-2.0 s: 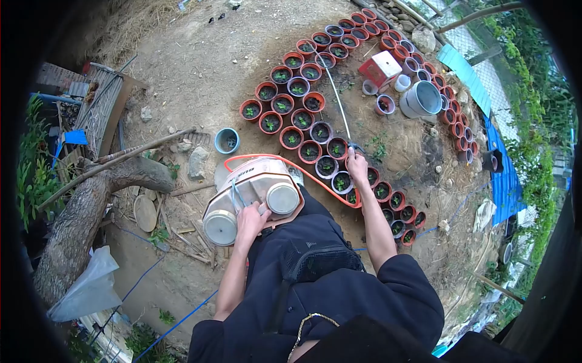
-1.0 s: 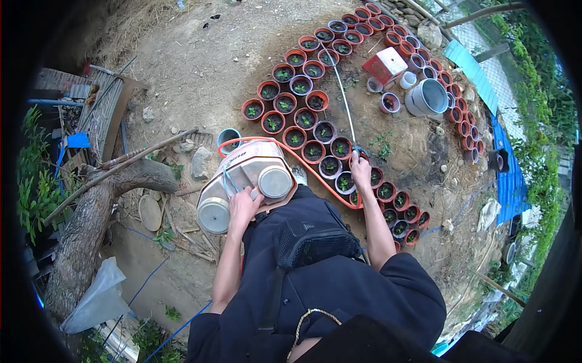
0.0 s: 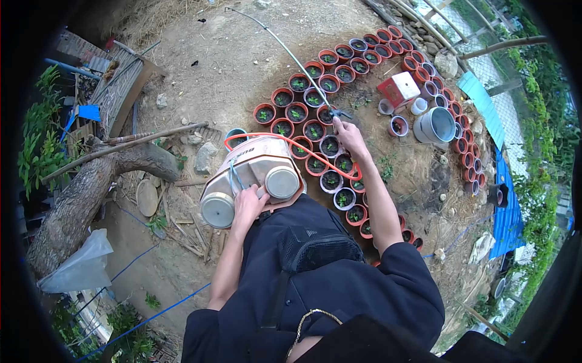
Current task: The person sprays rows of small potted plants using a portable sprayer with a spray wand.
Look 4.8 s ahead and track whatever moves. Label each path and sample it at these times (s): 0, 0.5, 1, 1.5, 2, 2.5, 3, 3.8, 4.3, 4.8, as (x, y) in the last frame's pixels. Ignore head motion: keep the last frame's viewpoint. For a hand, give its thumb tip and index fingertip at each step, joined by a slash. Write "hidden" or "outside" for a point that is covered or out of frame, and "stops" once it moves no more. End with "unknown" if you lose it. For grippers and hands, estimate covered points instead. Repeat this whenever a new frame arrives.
metal spray wand: (297, 63) (307, 80) (362, 122) (356, 125) (365, 110) (364, 104) (361, 104) stops
right hand: (335, 118)/(337, 134) (340, 140)/(344, 152) (366, 174)/(364, 186) (361, 176)/(359, 188) (363, 151)/(359, 163) (365, 144)/(362, 157) (362, 143)/(360, 157) stops

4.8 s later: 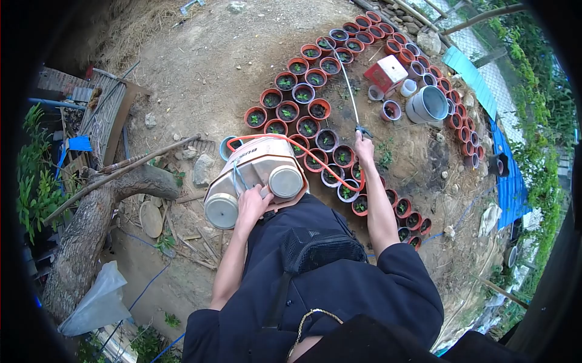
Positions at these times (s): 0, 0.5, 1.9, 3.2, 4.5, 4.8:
metal spray wand: (351, 92) (356, 96) (368, 119) (370, 114) stops
right hand: (358, 131)/(356, 145) (361, 138)/(357, 152) (369, 173)/(366, 188) (370, 161)/(367, 175) stops

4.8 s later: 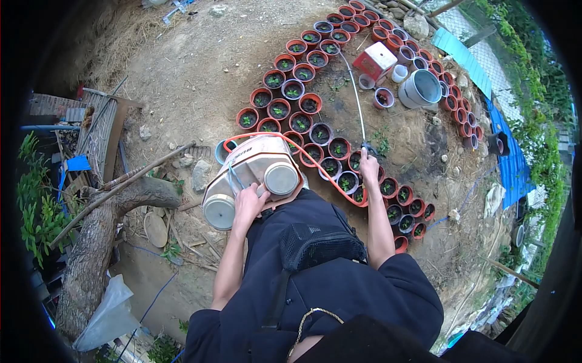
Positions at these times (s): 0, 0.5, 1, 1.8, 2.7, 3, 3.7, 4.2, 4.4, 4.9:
metal spray wand: (357, 100) (358, 106) (358, 106) (365, 84) (363, 77) (362, 77) (360, 77) (360, 80) (361, 82) (355, 70)
right hand: (364, 148)/(361, 162) (365, 155)/(362, 171) (365, 155)/(362, 171) (368, 122)/(365, 137) (366, 113)/(363, 128) (365, 113)/(362, 128) (363, 114)/(362, 129) (366, 119)/(364, 135) (366, 121)/(365, 135) (362, 109)/(361, 125)

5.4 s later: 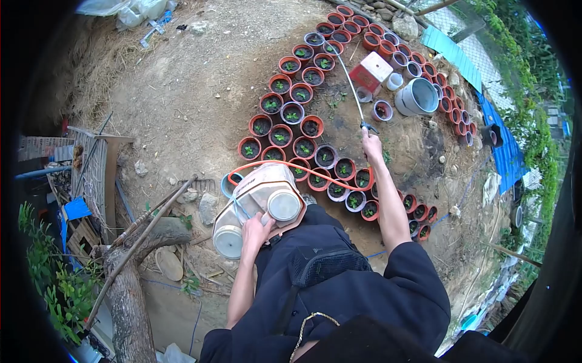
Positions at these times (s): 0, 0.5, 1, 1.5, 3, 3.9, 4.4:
white and orange sprayer tank: (260, 206) (259, 197) (289, 174) (360, 121) (380, 101) (381, 109) (379, 110)
metal spray wand: (352, 88) (353, 88) (380, 77) (401, 57) (407, 61) (404, 62) (402, 60)
left hand: (273, 220)/(261, 219) (272, 210)/(261, 209) (302, 180)/(288, 184) (376, 139)/(362, 143) (397, 118)/(386, 120) (396, 123)/(385, 126) (395, 124)/(383, 126)
right hand: (364, 127)/(364, 144) (367, 129)/(366, 146) (401, 121)/(401, 137) (423, 94)/(423, 105) (429, 97)/(429, 110) (425, 97)/(426, 110) (423, 95)/(423, 108)

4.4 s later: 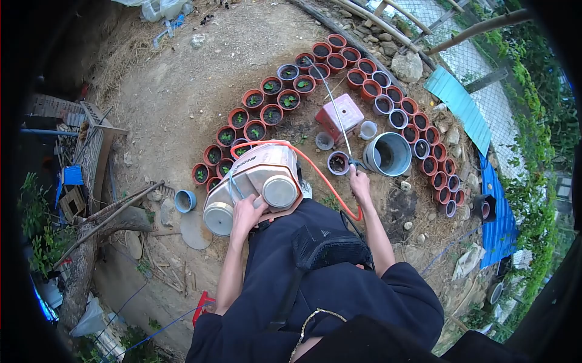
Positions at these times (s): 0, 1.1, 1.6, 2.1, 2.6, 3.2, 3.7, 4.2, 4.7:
white and orange sprayer tank: (255, 185) (256, 186) (258, 191) (258, 194) (257, 195) (256, 195) (257, 196) (262, 195) (273, 198)
metal spray wand: (337, 115) (334, 128) (323, 143) (323, 145) (323, 144) (322, 150) (322, 156) (341, 165) (344, 177)
left hand: (266, 204)/(256, 203) (270, 205)/(259, 204) (272, 211)/(261, 209) (272, 214)/(262, 213) (272, 214)/(262, 213) (272, 213)/(261, 212) (273, 212)/(263, 211) (279, 214)/(268, 212) (289, 217)/(280, 213)
right hand: (352, 164)/(352, 178) (361, 187)/(361, 202) (360, 202)/(363, 214) (360, 204)/(364, 215) (359, 202)/(363, 212) (367, 205)/(372, 216) (366, 208)/(372, 218) (382, 237)/(382, 249) (386, 255)/(383, 267)

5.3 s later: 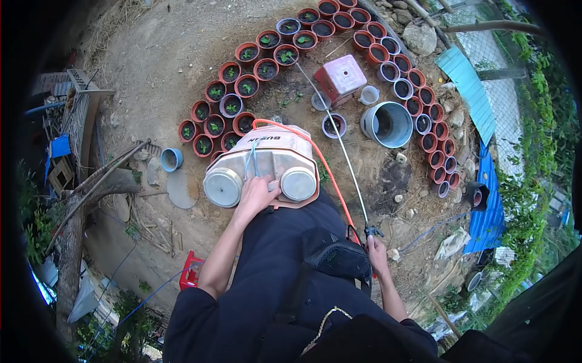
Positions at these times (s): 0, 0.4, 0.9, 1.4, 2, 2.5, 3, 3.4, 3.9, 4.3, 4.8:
white and orange sprayer tank: (263, 167) (259, 164) (254, 155) (255, 129) (268, 130) (293, 147) (292, 151) stops
metal spray wand: (344, 149) (341, 145) (350, 128) (363, 116) (364, 109) (371, 109) (372, 113) (367, 117) stops
left hand: (279, 190)/(269, 186) (275, 188)/(265, 183) (269, 182)/(260, 176) (262, 152)/(258, 143) (284, 150)/(274, 142) (310, 166)/(298, 160) (310, 170)/(298, 164) stops
right hand: (370, 235)/(365, 245) (368, 230)/(365, 244) (370, 221)/(363, 235) (364, 212)/(357, 225) (389, 199)/(385, 213) (403, 187)/(403, 198) (403, 188)/(405, 197) (400, 192)/(404, 198) (399, 192)/(405, 197) (399, 190)/(405, 195) (401, 188)/(408, 193)

